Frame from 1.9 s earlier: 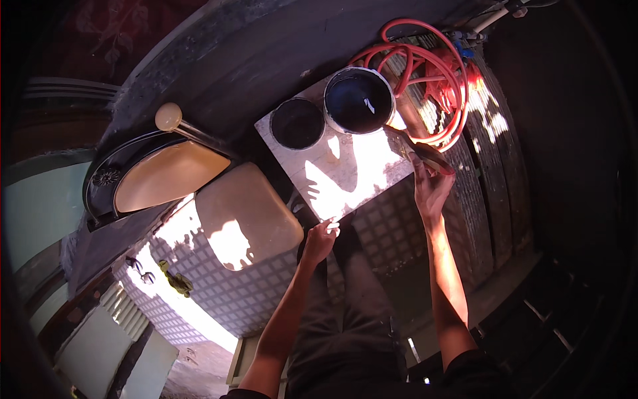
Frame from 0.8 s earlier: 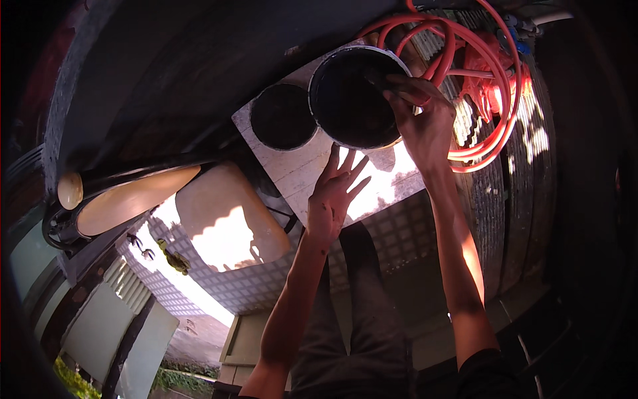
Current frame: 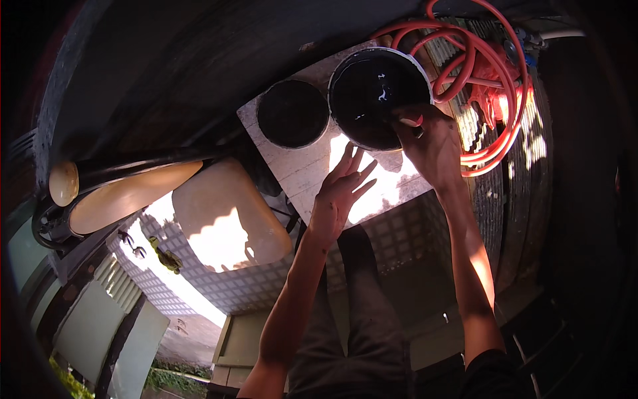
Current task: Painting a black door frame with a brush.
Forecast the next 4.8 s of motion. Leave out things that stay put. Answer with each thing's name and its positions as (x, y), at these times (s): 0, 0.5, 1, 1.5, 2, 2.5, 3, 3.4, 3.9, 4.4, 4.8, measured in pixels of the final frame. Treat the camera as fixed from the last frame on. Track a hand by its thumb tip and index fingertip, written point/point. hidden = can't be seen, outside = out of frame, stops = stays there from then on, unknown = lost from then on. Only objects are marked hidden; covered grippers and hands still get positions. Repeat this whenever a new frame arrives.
paintbrush with red-tipped handle: (401, 118) (381, 118) (395, 90) (409, 102) (406, 112) (421, 121) (417, 120) (419, 122) (423, 122) (429, 123) (435, 127)
small dark round paint container: (292, 114) (292, 114) (292, 114) (292, 114) (292, 114) (292, 114) (292, 114) (292, 114) (290, 114) (288, 116) (291, 132)
right hand: (399, 121)/(396, 113) (377, 119)/(373, 107) (392, 91)/(388, 80) (404, 104)/(403, 98) (403, 117)/(405, 103) (417, 129)/(424, 113) (411, 130)/(421, 117) (414, 132)/(424, 121) (418, 131)/(427, 119) (424, 130)/(433, 119) (429, 131)/(437, 119)

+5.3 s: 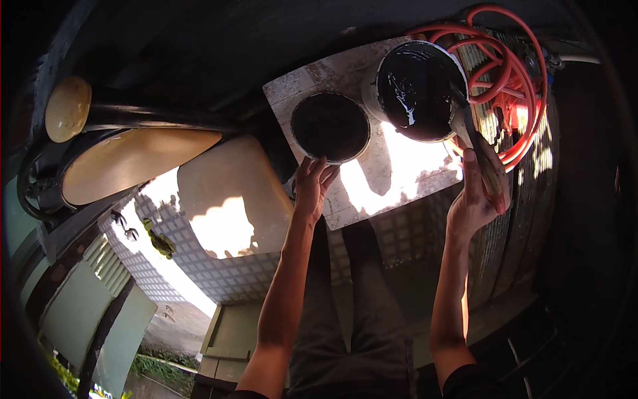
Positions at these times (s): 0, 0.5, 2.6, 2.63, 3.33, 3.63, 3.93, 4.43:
paintbrush with red-tipped handle: (475, 146) (350, 162) (338, 139) (336, 142) (378, 160) (367, 168) (359, 175) (357, 172)
left hand: (323, 157)/(324, 147) (325, 172)/(328, 156) (330, 180)/(332, 156) (331, 179)/(334, 159) (331, 180)/(335, 163) (334, 184)/(338, 165) (336, 184)/(337, 168) (335, 183)/(338, 161)
right hand: (465, 153)/(474, 140) (352, 187)/(342, 166) (344, 145)/(339, 141) (343, 148)/(338, 143) (381, 166)/(383, 157) (367, 175)/(371, 168) (360, 185)/(363, 177) (358, 174)/(356, 167)

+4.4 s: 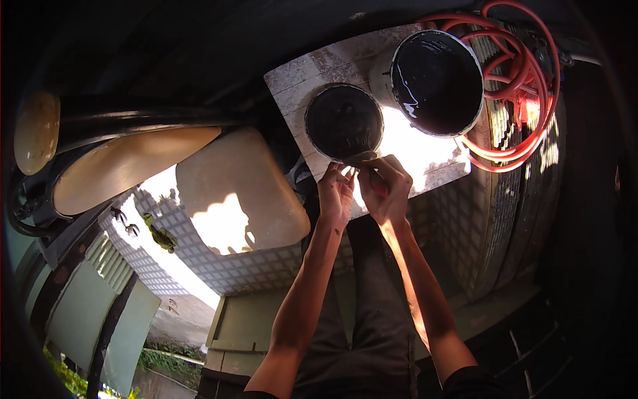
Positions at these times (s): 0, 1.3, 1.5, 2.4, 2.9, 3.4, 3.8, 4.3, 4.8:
paintbrush with red-tipped handle: (367, 167) (366, 147) (388, 153) (477, 128) (450, 105) (437, 84) (436, 82) (430, 82) (436, 90)
left hand: (342, 177)/(344, 154) (337, 174)/(342, 155) (333, 171)/(339, 151) (319, 164)/(321, 154) (395, 156)/(381, 106) (397, 163)/(391, 105) (399, 165)/(395, 106) (404, 163)/(394, 105) (404, 163)/(390, 104)
right hand: (367, 169)/(365, 162) (364, 144)/(368, 143) (394, 157)/(395, 157) (477, 140)/(480, 123) (450, 102)/(447, 97) (442, 73)/(449, 83) (438, 72)/(451, 81) (433, 71)/(446, 82) (442, 81)/(437, 81)

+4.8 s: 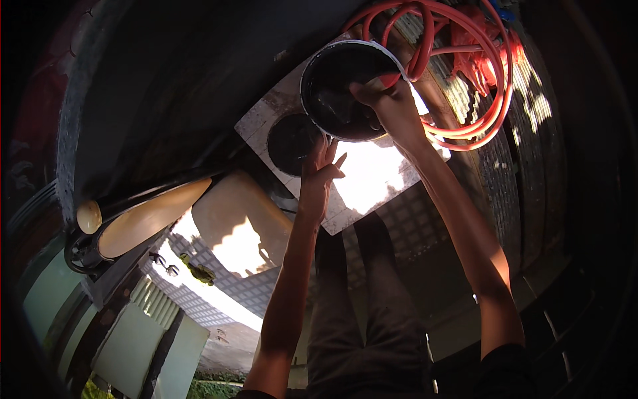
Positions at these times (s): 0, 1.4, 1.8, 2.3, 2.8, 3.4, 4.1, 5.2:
paintbrush with red-tipped handle: (354, 97) (365, 102) (361, 97) (360, 97) (387, 107) (501, 197) (537, 344) (538, 356)
left hand: (341, 174)/(327, 123) (360, 193)/(339, 135) (361, 193)/(339, 133) (363, 190)/(344, 132) (337, 197)/(330, 168) (331, 278)/(338, 251) (415, 315)/(422, 286) (542, 305)/(543, 293)
right hand: (353, 87)/(355, 87) (370, 70)/(379, 80) (361, 64)/(369, 82) (355, 66)/(357, 79) (400, 94)/(393, 92) (516, 206)/(515, 190) (517, 360)/(528, 350) (523, 370)/(529, 364)

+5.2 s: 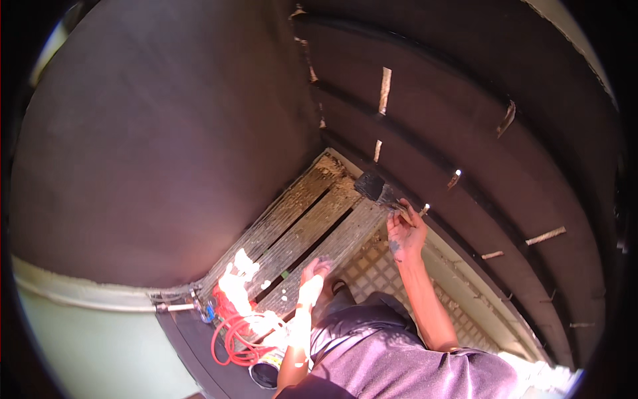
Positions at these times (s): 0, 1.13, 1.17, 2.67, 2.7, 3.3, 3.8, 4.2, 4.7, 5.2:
paintbrush with red-tipped handle: (387, 199) (514, 264) (517, 271) (528, 252) (530, 253) (526, 257) (531, 267) (547, 276) (537, 269) (548, 318)
left hand: (326, 268)/(324, 258) (430, 209)/(439, 192) (432, 207)/(441, 190) (435, 203)/(455, 179) (435, 203)/(455, 179) (433, 203)/(452, 179) (433, 206)/(451, 181) (434, 206)/(454, 182) (439, 209)/(456, 184) (458, 224)/(450, 190)
right hand: (411, 209)/(402, 202) (526, 282)/(522, 275) (528, 289)/(525, 282) (524, 267)/(532, 258) (522, 265)/(530, 256) (515, 267)/(522, 258) (517, 274)/(525, 263) (536, 280)/(543, 273) (532, 278)/(537, 276) (547, 322)/(549, 323)

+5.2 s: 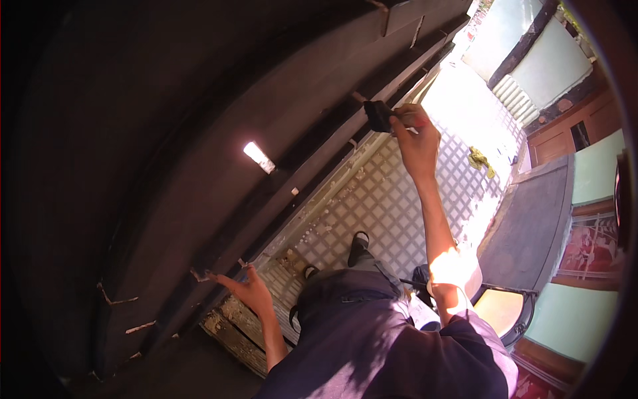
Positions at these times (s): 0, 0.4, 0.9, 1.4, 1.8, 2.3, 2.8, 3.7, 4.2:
paintbrush with red-tipped handle: (389, 118) (373, 97) (332, 135) (340, 136) (381, 104) (378, 114) (381, 105) (347, 126) (327, 144)
left hand: (246, 265)/(211, 270) (248, 255)/(217, 264) (252, 254)/(218, 263) (254, 251)/(221, 260) stops
right hand: (395, 120)/(397, 115) (377, 94)/(380, 85) (342, 149)/(330, 140) (344, 156)/(337, 148) (388, 115)/(383, 104) (388, 122)/(385, 119) (392, 111)/(390, 104) (351, 143)/(340, 135) (337, 168)/(323, 159)

